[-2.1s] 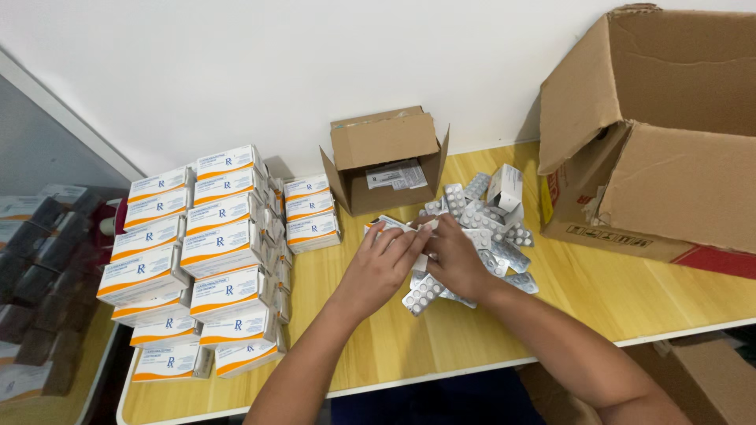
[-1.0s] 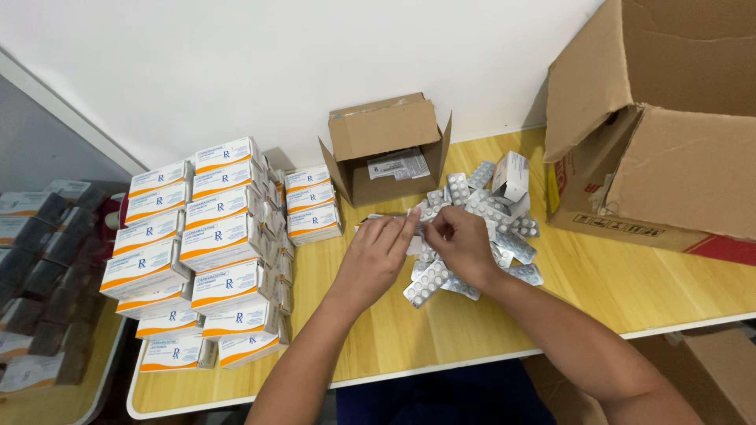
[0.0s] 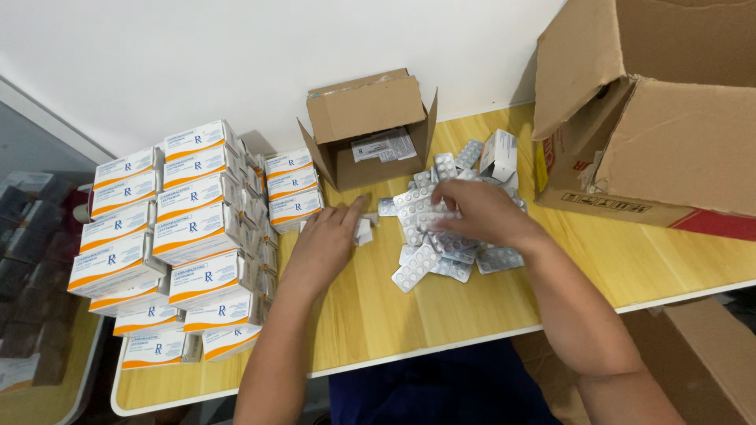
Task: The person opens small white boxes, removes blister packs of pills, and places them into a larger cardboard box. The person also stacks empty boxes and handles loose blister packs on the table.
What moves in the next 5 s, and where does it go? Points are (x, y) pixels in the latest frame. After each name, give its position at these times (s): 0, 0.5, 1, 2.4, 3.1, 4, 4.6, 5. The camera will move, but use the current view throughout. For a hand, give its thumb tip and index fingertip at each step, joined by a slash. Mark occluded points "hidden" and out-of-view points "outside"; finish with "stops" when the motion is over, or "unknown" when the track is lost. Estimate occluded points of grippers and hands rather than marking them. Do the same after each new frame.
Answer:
white and orange medicine box: (337, 229) (318, 237) stops
stack of silver blister packs: (423, 209) (420, 209) (422, 215) (391, 200) (387, 204) (369, 213) (387, 211) (372, 208)
left hand: (349, 242)/(362, 193) (415, 222)/(387, 180) (381, 193)/(390, 187) (395, 190)/(401, 181) (403, 197)/(393, 183) (383, 198)/(372, 189) (400, 198)/(392, 184) (390, 199)/(379, 186)
right hand: (439, 229)/(442, 205) (429, 192)/(431, 187) (437, 219)/(442, 199) (407, 218)/(405, 209) (406, 209)/(416, 207) (429, 217)/(428, 202) (406, 214)/(398, 206) (435, 239)/(428, 218)

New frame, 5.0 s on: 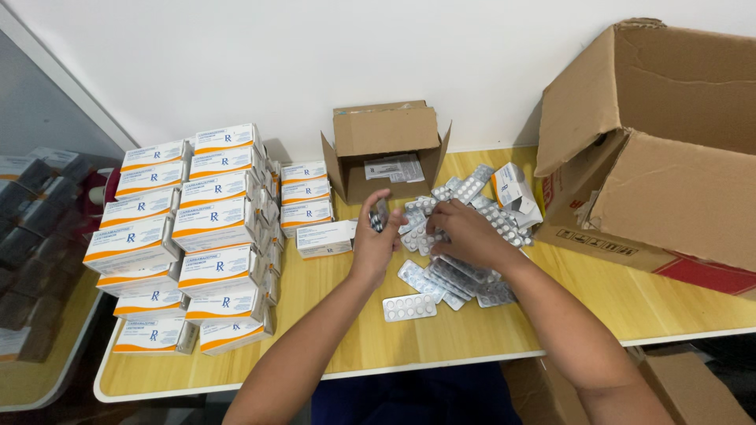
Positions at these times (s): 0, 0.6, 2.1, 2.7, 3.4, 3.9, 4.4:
stack of silver blister packs: (379, 218) (399, 225) (406, 238) (390, 226) (397, 229) stops
left hand: (399, 212)/(389, 198) (421, 223)/(405, 210) (422, 232)/(423, 217) (395, 213)/(395, 210) (396, 213)/(404, 204) (400, 216)/(396, 209) (406, 219)/(389, 200)
right hand: (436, 254)/(432, 234) (420, 229)/(407, 220) (407, 274)/(399, 210) (451, 254)/(445, 206) (420, 235)/(423, 227) (432, 249)/(423, 226) (445, 215)/(448, 212)

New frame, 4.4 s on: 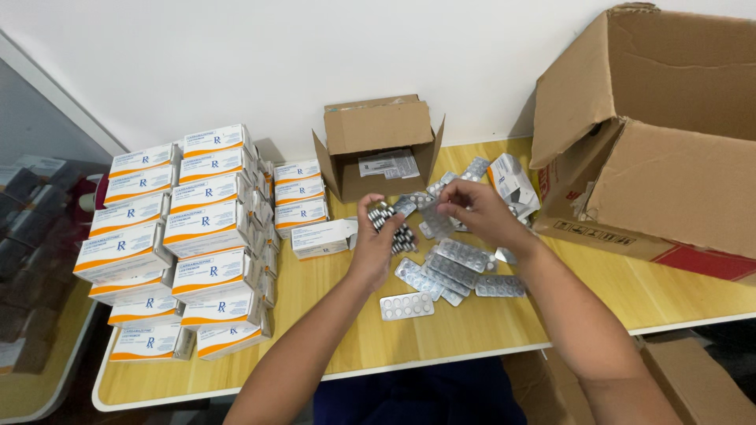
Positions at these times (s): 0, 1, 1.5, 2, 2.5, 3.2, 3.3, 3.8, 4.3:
stack of silver blister packs: (391, 228) (387, 230) (394, 232) (406, 240) (412, 244) (395, 227) stops
left hand: (401, 216)/(383, 197) (405, 221)/(390, 204) (410, 221)/(396, 204) (422, 232)/(407, 211) (425, 234)/(427, 221) (405, 215)/(397, 207) stops
right hand: (440, 211)/(443, 208) (435, 198)/(432, 202) (415, 219)/(417, 220) (409, 275)/(393, 207) (409, 279)/(397, 203) (418, 229)/(414, 216) (419, 226)/(416, 214) (414, 236)/(413, 217) (411, 239)/(412, 217)

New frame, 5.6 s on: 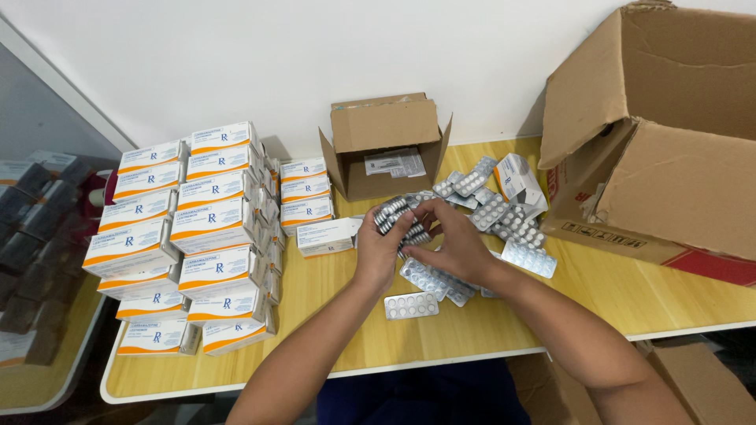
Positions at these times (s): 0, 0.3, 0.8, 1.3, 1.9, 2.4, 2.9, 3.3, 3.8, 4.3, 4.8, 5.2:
white and orange medicine box: (326, 237) (326, 237) (326, 237) (328, 233) (369, 213) (373, 205) (372, 211) (371, 211) (374, 214) (383, 224) (419, 226) (405, 214)
stack of silver blister packs: (400, 226) (399, 225) (395, 228) (428, 193) (410, 213) (413, 213) (405, 222) (402, 221) (404, 225) (408, 238) (431, 212) (406, 211)
left hand: (406, 213)/(399, 206) (405, 213)/(398, 206) (403, 216)/(394, 207) (335, 249)/(335, 210) (375, 221)/(382, 189) (370, 205)/(369, 194) (371, 206)/(371, 194) (375, 211)/(373, 196) (382, 216)/(378, 203) (391, 223)/(384, 207) (429, 251)/(416, 218) (415, 229)/(401, 205)
right hand: (406, 253)/(416, 214) (406, 249)/(415, 213) (399, 261)/(406, 209) (438, 201)/(433, 188) (429, 219)/(408, 208) (432, 218)/(410, 204) (419, 227)/(403, 215) (418, 232)/(397, 217) (424, 230)/(398, 219) (407, 250)/(392, 234) (437, 205)/(435, 190) (421, 222)/(413, 196)

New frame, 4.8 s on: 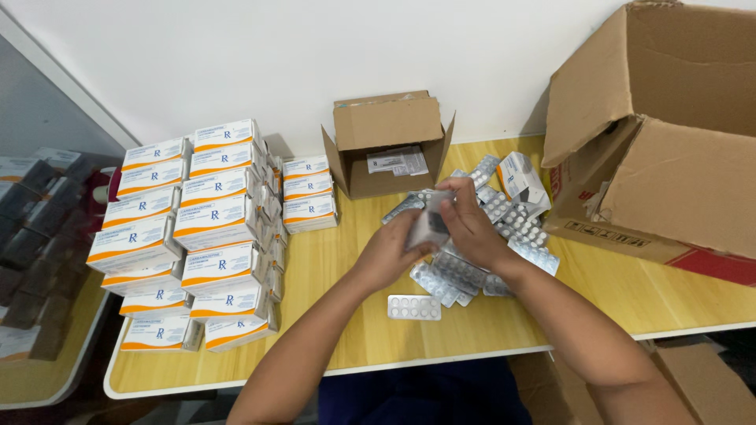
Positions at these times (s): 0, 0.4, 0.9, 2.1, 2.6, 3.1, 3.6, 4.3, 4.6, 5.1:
white and orange medicine box: (425, 224) (411, 212) (407, 213) (410, 217) (417, 220) (416, 222) (416, 224) (417, 224) (409, 215) (411, 216)
stack of silver blister packs: (437, 210) (412, 210) (407, 215) (410, 222) (418, 225) (415, 229) (415, 231) (416, 230) (408, 222) hidden
left hand: (435, 249)/(422, 216) (421, 227)/(407, 203) (415, 234)/(398, 214) (414, 245)/(410, 199) (418, 246)/(410, 212) (420, 248)/(408, 215) (420, 249)/(408, 216) (420, 249)/(409, 214) (416, 238)/(397, 202) (417, 235)/(406, 214)
right hand: (443, 203)/(442, 189) (428, 221)/(419, 194) (422, 232)/(421, 192) (425, 237)/(417, 197) (428, 224)/(424, 201) (424, 227)/(424, 204) (419, 230)/(424, 210) (411, 232)/(423, 209) (414, 226)/(425, 201) (418, 214)/(420, 197)

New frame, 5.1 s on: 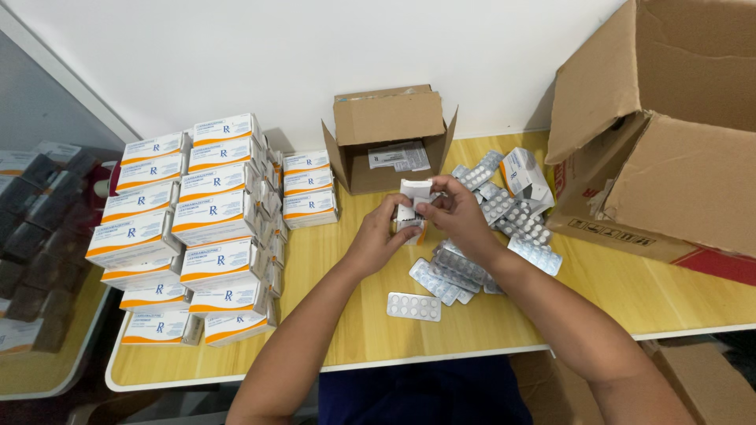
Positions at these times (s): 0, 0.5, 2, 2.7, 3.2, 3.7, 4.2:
white and orange medicine box: (412, 209) (408, 215) (327, 224) (335, 239) (336, 221) (319, 223) (319, 223)
white and orange medicine box: (524, 176) (524, 176) (524, 176) (524, 176) (530, 169) (454, 200) (378, 195)
left hand: (418, 229)/(407, 207) (418, 226)/(397, 206) (325, 233)/(324, 211) (333, 244)/(334, 212) (348, 244)/(340, 205) (439, 258)/(441, 192) (393, 223)/(383, 190)
right hand: (420, 207)/(422, 189) (414, 216)/(414, 208) (420, 223)/(417, 199) (436, 213)/(436, 194) (514, 187)/(504, 164) (471, 205)/(466, 195) (415, 183)/(415, 175)

